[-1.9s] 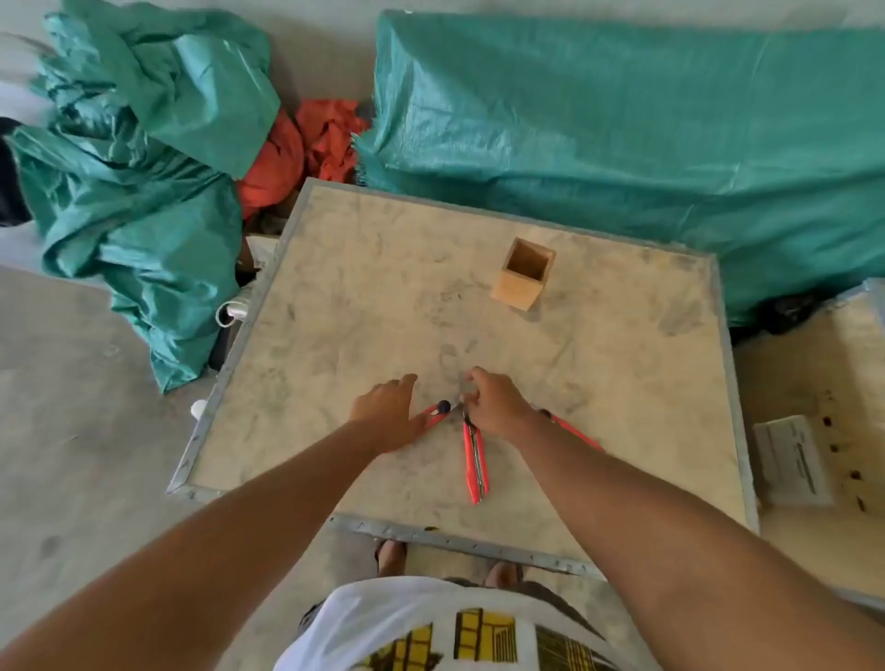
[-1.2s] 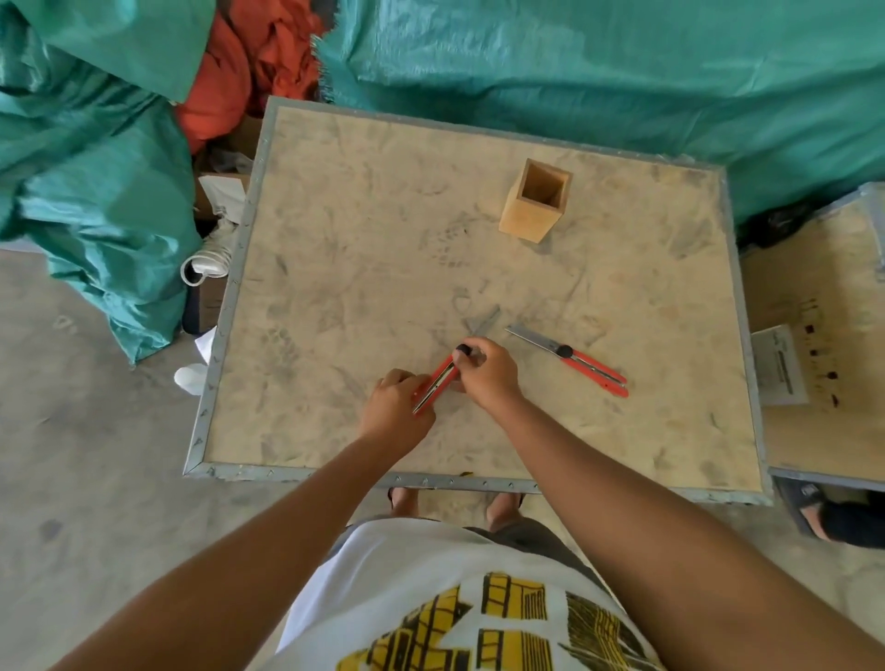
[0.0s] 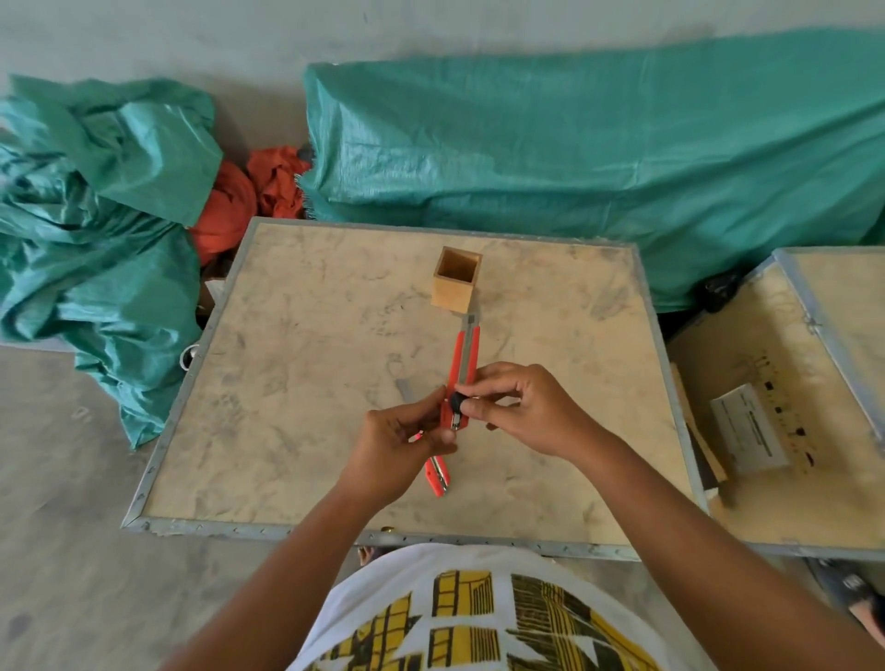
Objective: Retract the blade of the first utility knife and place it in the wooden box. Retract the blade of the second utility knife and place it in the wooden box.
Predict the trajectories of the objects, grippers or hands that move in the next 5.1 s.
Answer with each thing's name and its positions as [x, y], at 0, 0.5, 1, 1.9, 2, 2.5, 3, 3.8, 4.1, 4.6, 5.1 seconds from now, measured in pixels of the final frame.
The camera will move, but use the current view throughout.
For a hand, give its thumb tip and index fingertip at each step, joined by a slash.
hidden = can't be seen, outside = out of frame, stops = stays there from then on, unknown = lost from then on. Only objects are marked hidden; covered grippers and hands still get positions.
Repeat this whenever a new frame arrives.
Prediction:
red utility knife: [462, 371] [463, 352] [460, 324] [482, 226] [480, 230] [472, 253] stops
red utility knife: [433, 466] [433, 466] [433, 466] [433, 466] [433, 466] [433, 466] [433, 466] [429, 452] [430, 451] [437, 423] [420, 351]
left hand: [446, 438]/[449, 391] [455, 424]/[451, 373] [447, 396]/[445, 345] [460, 270]/[459, 237] [460, 270]/[451, 228] [463, 279]/[445, 243] [453, 304]/[434, 273] [447, 490]/[433, 461] [437, 491]/[428, 467] [440, 473]/[427, 429] [417, 405]/[411, 365]
right hand: [465, 404]/[454, 385] [464, 392]/[459, 374] [451, 358]/[463, 349] [484, 234]/[482, 221] [482, 234]/[480, 222] [477, 254]/[471, 247] [483, 294]/[480, 277] [429, 428]/[414, 408] [423, 424]/[420, 415] [434, 392]/[431, 382] [430, 378]/[419, 366]

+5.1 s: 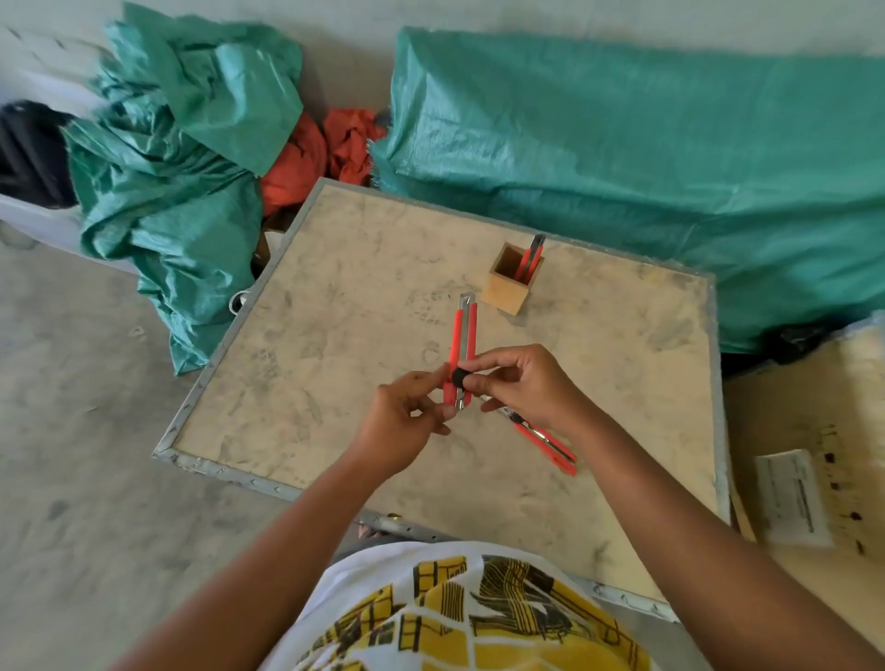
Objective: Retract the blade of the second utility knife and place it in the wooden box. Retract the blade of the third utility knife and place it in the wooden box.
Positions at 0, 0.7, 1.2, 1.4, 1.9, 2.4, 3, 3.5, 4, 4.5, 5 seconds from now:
red utility knife: [462, 351] [473, 316] [496, 314] [519, 309] [544, 253] [521, 245] [514, 259] stops
red utility knife: [543, 441] [543, 441] [543, 441] [543, 441] [543, 441] [543, 441] [543, 441] [543, 441] [541, 442] [534, 444] [521, 406]
left hand: [449, 407]/[451, 364] [443, 378]/[452, 332] [467, 372]/[476, 325] [488, 364]/[506, 318] [509, 292]/[529, 260] [512, 277]/[514, 243] [511, 274]/[511, 243] [510, 343]/[493, 309] [546, 461]/[538, 440] [534, 464]/[534, 427] [519, 440]/[517, 404]
right hand: [468, 382]/[459, 367] [458, 363]/[463, 345] [481, 354]/[493, 342] [521, 327]/[519, 309] [550, 262]/[550, 240] [531, 250]/[524, 234] [534, 265]/[526, 247] [549, 347]/[543, 331] [538, 417]/[512, 406] [538, 421]/[521, 411] [536, 377]/[525, 359]

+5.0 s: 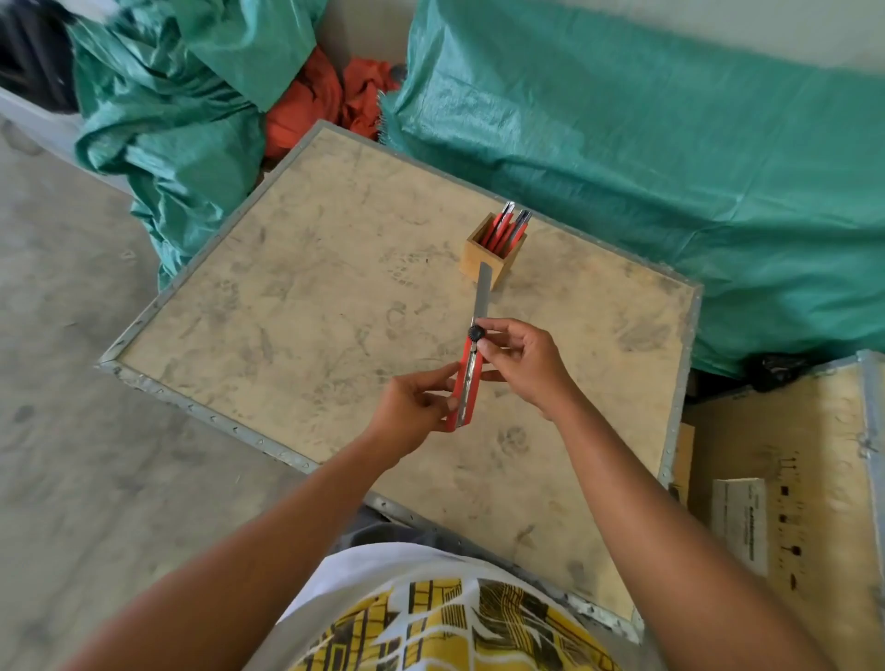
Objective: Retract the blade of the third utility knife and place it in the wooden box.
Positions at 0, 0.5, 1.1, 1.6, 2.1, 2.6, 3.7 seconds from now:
red utility knife: [467, 375] [435, 336] [412, 292] [426, 261] [484, 268] [524, 228] [518, 235]
left hand: [454, 405]/[460, 370] [403, 355]/[422, 332] [371, 315]/[396, 292] [386, 283]/[410, 257] [453, 294]/[480, 263] [488, 248]/[516, 217] [498, 251]/[503, 223]
right hand: [483, 345]/[476, 327] [437, 338]/[432, 319] [395, 316]/[390, 291] [401, 286]/[406, 267] [462, 288]/[474, 280] [537, 232]/[540, 208] [514, 244]/[518, 225]

